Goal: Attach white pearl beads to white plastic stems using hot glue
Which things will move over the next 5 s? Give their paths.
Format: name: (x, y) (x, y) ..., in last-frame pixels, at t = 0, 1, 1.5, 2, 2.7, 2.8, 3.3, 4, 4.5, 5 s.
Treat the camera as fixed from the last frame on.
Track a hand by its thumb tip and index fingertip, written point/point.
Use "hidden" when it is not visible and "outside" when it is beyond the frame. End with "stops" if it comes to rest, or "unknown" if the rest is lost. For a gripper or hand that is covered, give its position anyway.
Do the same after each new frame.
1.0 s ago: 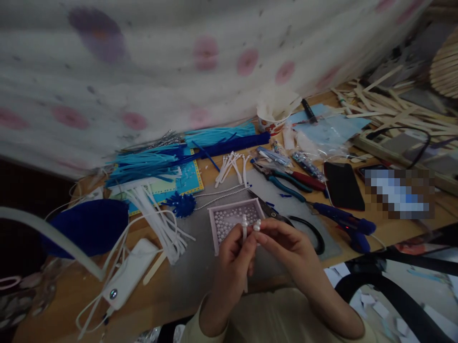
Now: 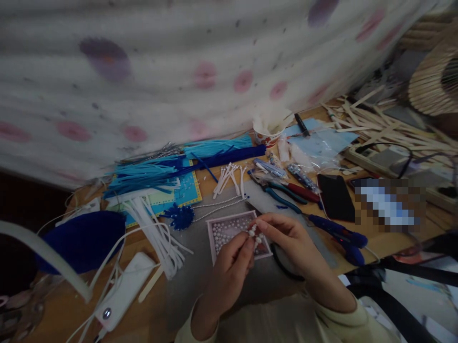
folded white stem with pearl tips: (251, 244) (267, 279) (258, 286) (238, 298) (234, 305) (233, 301) (246, 275) (214, 236) (225, 176) (222, 180)
left hand: (256, 235)/(252, 258) (276, 259)/(272, 272) (271, 260)/(271, 278) (245, 262)/(257, 271) (242, 272)/(254, 278) (242, 268)/(256, 276) (248, 271)/(267, 289) (223, 223)/(229, 228) (239, 164)/(234, 162) (226, 170)/(221, 165)
right hand: (256, 221)/(252, 229) (281, 237)/(282, 255) (353, 228)/(334, 252) (345, 281)/(329, 237) (291, 240)/(276, 245) (325, 227)/(312, 217) (250, 265)/(245, 266) (316, 211)/(319, 226) (291, 244)/(279, 229) (323, 235)/(302, 239)

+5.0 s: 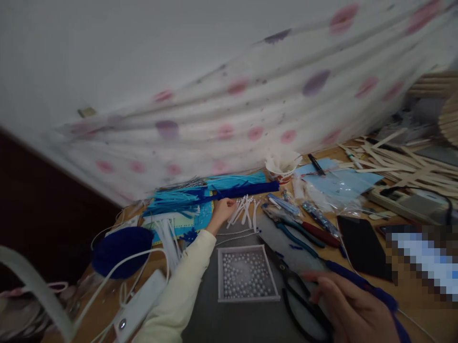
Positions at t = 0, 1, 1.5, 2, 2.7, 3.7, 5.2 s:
folded white stem with pearl tips: hidden hidden hidden hidden (146, 232) outside outside
right hand: (316, 274)/(303, 279) (239, 288)/(227, 255) (263, 262)/(271, 262) (265, 275)/(266, 282) (287, 282)/(276, 281) (316, 327)/(292, 326) outside/(264, 337)

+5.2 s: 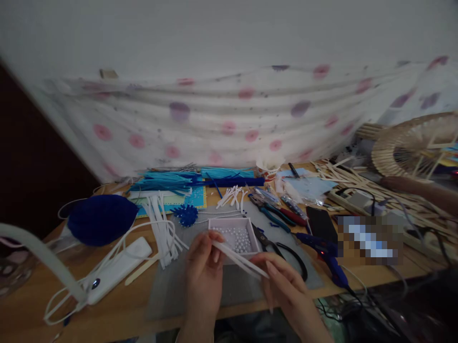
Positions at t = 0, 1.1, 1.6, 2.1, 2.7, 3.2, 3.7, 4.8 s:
folded white stem with pearl tips: (240, 260) (241, 260) (244, 282) (242, 276) (241, 270) (229, 271) (223, 270) (224, 273)
right hand: (267, 262)/(251, 266) (270, 269)/(260, 276) (266, 295)/(261, 325) (267, 295)/(266, 320) (264, 290)/(266, 315) (254, 292)/(256, 310) (244, 299)/(249, 307) (240, 305)/(250, 312)

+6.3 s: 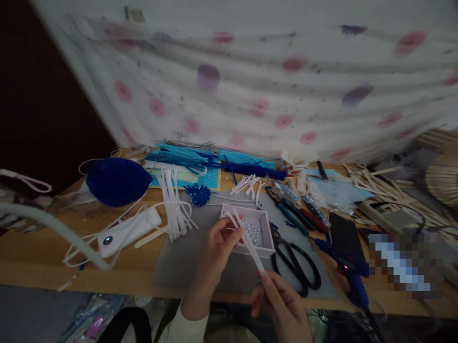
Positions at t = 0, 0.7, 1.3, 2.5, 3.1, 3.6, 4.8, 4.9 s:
folded white stem with pearl tips: (249, 244) (241, 237) (232, 241) (218, 253) (204, 247) (223, 248) (232, 260) (232, 261)
white pearl bead: hidden hidden hidden hidden hidden (263, 237) (267, 257) (264, 257)
left hand: (247, 227)/(243, 219) (256, 244)/(250, 240) (244, 238)/(240, 240) (227, 228)/(229, 227) (215, 222)/(222, 227) (244, 241)/(242, 248) (256, 262)/(251, 275) (257, 260)/(251, 275)
right hand: (261, 275)/(247, 277) (247, 259)/(245, 269) (260, 265)/(252, 276) (252, 270)/(248, 274) (250, 221)/(245, 229) (262, 233)/(257, 240) (265, 258)/(265, 261) (262, 258)/(262, 259)

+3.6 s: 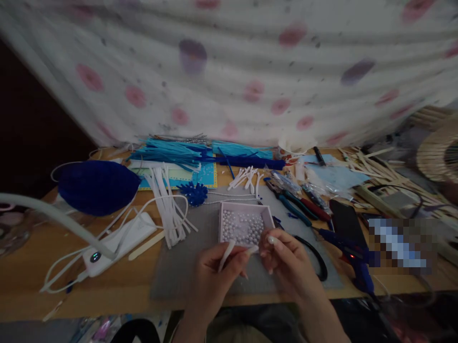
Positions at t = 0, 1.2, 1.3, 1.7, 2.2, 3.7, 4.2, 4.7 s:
folded white stem with pearl tips: (229, 259) (241, 273) (241, 273) (248, 269) (230, 255) (284, 305) (291, 328) (299, 334)
white pearl bead: (271, 240) (279, 267) (277, 267) (275, 268) (239, 248) (316, 337) outside (320, 338)
white pearl bead: hidden hidden hidden hidden hidden (303, 282) (308, 302) (307, 300)
left hand: (252, 249)/(250, 256) (267, 272)/(263, 288) (268, 270)/(263, 288) (269, 266)/(264, 279) (232, 241)/(250, 263) (303, 289)/(303, 313) (314, 312)/(303, 329) (315, 307)/(293, 317)
right hand: (271, 238)/(264, 243) (279, 271)/(276, 269) (276, 271)/(274, 268) (275, 260)/(269, 253) (246, 227)/(242, 235) (308, 282)/(299, 277) (302, 307)/(301, 294) (320, 325)/(299, 302)

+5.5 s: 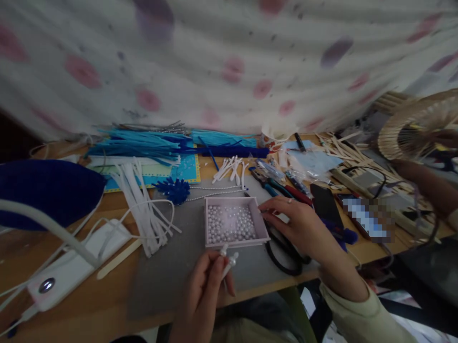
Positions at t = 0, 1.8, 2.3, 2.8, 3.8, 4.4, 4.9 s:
folded white stem with pearl tips: (222, 271) (188, 245) (188, 245) (188, 245) (188, 246) (210, 241) (225, 245)
white pearl bead: (235, 255) (199, 234) (199, 235) (198, 236) (202, 236) (235, 226) (253, 229)
white pearl bead: (225, 247) (186, 231) (186, 231) (186, 232) (189, 233) (221, 224) (237, 228)
white pearl bead: hidden hidden hidden hidden hidden (244, 212) (256, 218)
left hand: (225, 254)/(228, 274) (194, 237)/(192, 242) unknown
right hand: (263, 214)/(256, 214) (261, 216)/(260, 225) (264, 192)/(273, 204) (255, 206)/(252, 214) (235, 207)/(234, 212) (242, 204)/(242, 220) (256, 218)/(252, 220)

